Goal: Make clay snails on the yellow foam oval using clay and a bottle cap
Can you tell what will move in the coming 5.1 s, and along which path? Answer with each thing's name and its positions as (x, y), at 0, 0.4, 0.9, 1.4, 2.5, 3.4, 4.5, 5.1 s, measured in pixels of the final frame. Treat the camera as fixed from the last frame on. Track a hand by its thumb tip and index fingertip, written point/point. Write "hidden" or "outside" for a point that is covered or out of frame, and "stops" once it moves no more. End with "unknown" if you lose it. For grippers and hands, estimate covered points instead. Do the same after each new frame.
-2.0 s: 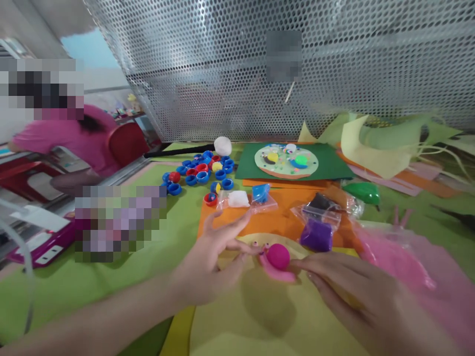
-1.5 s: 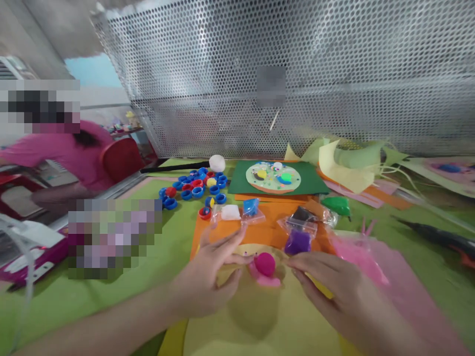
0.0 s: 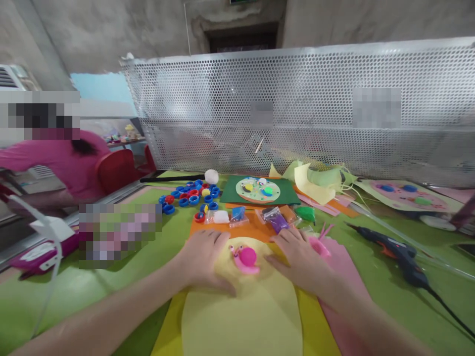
bag of pink clay: (319, 246) (319, 246) (319, 246) (319, 246) (319, 246) (307, 248) (254, 214) (254, 214)
left hand: (237, 297)/(227, 248) (237, 282)/(227, 238) (241, 284)/(235, 238) (240, 286)/(239, 225) (228, 286)/(229, 218) (213, 222)/(211, 206) (215, 228)/(216, 210) (233, 236)/(237, 222)
right hand: (269, 254)/(274, 249) (270, 250)/(281, 248) (284, 236)/(282, 242) (313, 211)/(314, 217) (312, 215)/(317, 216) (301, 228)/(304, 226) (274, 208)/(276, 200) (278, 226)/(272, 210)

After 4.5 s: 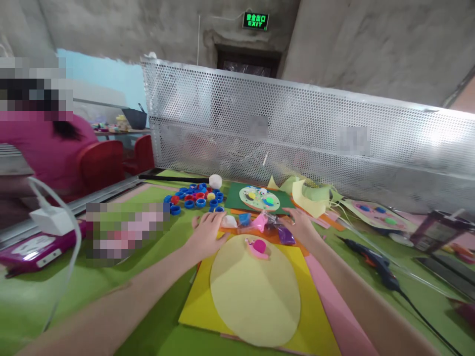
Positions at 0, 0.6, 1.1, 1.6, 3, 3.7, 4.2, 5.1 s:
bag of purple clay: (286, 235) (286, 228) (294, 223) (293, 225) (266, 255) (265, 260) (267, 256) (272, 249)
left hand: (228, 232)/(228, 215) (250, 240)/(252, 227) (256, 253)/(254, 244) (260, 257)/(258, 243) (268, 251)/(260, 269) (265, 255)/(263, 271) (271, 261)/(270, 275) (262, 247)/(255, 265)
right hand: (280, 217)/(281, 210) (289, 233)/(284, 219) (297, 229)/(293, 215) (298, 231)/(293, 218) (267, 279)/(273, 265) (264, 269)/(261, 270) (256, 279)/(266, 275) (278, 248)/(293, 270)

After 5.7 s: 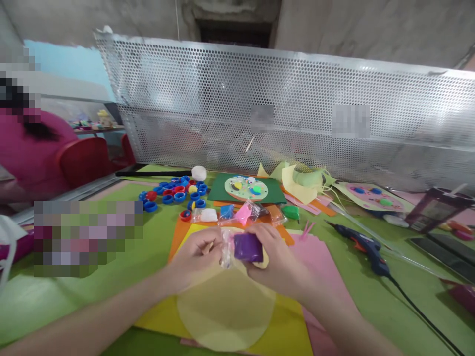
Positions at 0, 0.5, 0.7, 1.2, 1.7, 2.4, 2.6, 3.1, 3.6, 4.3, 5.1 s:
bag of purple clay: (246, 247) (245, 243) (245, 245) (247, 243) (246, 248) (246, 247) (242, 251) (244, 246) (254, 235) (248, 240) (242, 250)
lump of purple clay: hidden hidden hidden hidden hidden hidden hidden hidden (206, 212) (224, 226) (224, 241)
left hand: (224, 243)/(210, 256) (223, 236)/(219, 205) (223, 238)/(222, 201) (226, 238)/(195, 191) (227, 243)/(202, 193) (230, 248)/(210, 198) (228, 253)/(213, 206) (226, 251)/(220, 206) (205, 201)/(207, 192) (224, 234)/(219, 197) (230, 248)/(206, 196)
right hand: (248, 263)/(243, 240) (247, 253)/(243, 232) (246, 257)/(244, 238) (242, 254)/(243, 237) (241, 254)/(243, 244) (243, 252)/(244, 241) (241, 256)/(241, 244) (242, 254)/(242, 238) (249, 239)/(251, 229) (243, 246)/(246, 233) (238, 258)/(239, 244)

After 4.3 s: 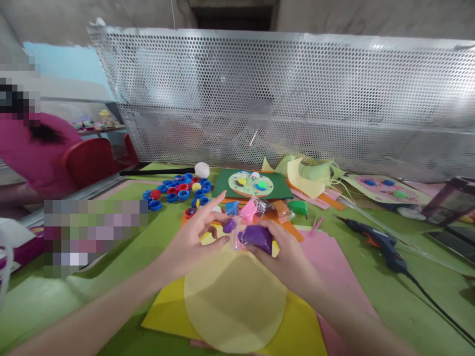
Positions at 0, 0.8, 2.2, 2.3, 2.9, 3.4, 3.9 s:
bag of purple clay: (255, 238) (249, 248) (264, 235) (261, 236) (256, 298) (264, 300) (253, 313)
lump of purple clay: (229, 226) (230, 241) (246, 268) stops
left hand: (230, 233)/(223, 195) (236, 248)/(210, 194) (233, 249)/(240, 234) (237, 257)/(236, 246) (244, 300)/(222, 325) (239, 278)/(214, 295) (229, 281)/(210, 286)
right hand: (250, 245)/(252, 231) (246, 257)/(246, 242) (257, 238)/(258, 230) (254, 243)/(255, 234) (252, 265)/(246, 261) (252, 255)/(263, 274) (240, 276)/(265, 294)

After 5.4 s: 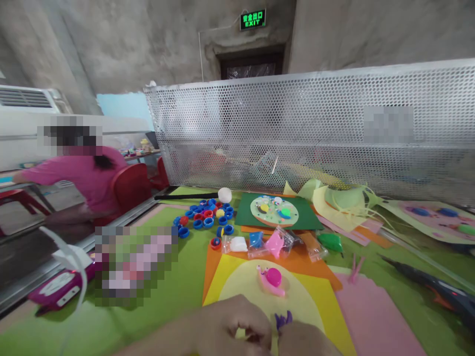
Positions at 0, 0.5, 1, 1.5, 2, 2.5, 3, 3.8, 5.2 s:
bag of purple clay: hidden outside outside (317, 301) (319, 265) (327, 269) stops
bag of white clay: (237, 243) (237, 243) (237, 243) (237, 243) (237, 243) (238, 234) (284, 300) (288, 302) (295, 299)
left hand: outside (271, 339)/(247, 347) (277, 340)/(247, 346) (256, 273)/(244, 296) (217, 244)/(232, 236) (226, 234)/(225, 242) (268, 286)/(257, 299) (260, 299)/(268, 308) (263, 287)/(267, 285)
right hand: (249, 343)/outside outside (281, 338)/outside (323, 269)/(322, 291) (321, 248)/(335, 267) (317, 260)/(317, 264) (285, 304)/(294, 275) (300, 317)/(278, 282) unknown

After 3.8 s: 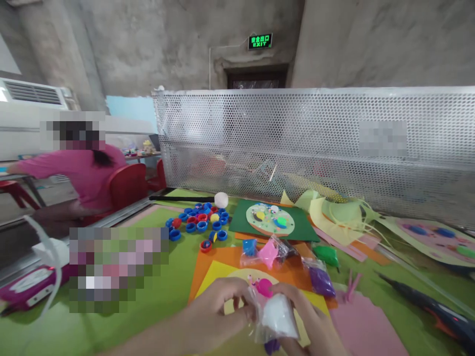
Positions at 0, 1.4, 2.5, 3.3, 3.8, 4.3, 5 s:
bag of white clay: (278, 316) (285, 313) (278, 298) (279, 316) (279, 312) (302, 299) outside
left hand: (248, 311)/(256, 322) (252, 296)/(257, 294) (251, 294)/(259, 295) (262, 322)/(270, 308) (255, 316)/(263, 320) (242, 263)/(241, 284) (261, 317)/(246, 343)

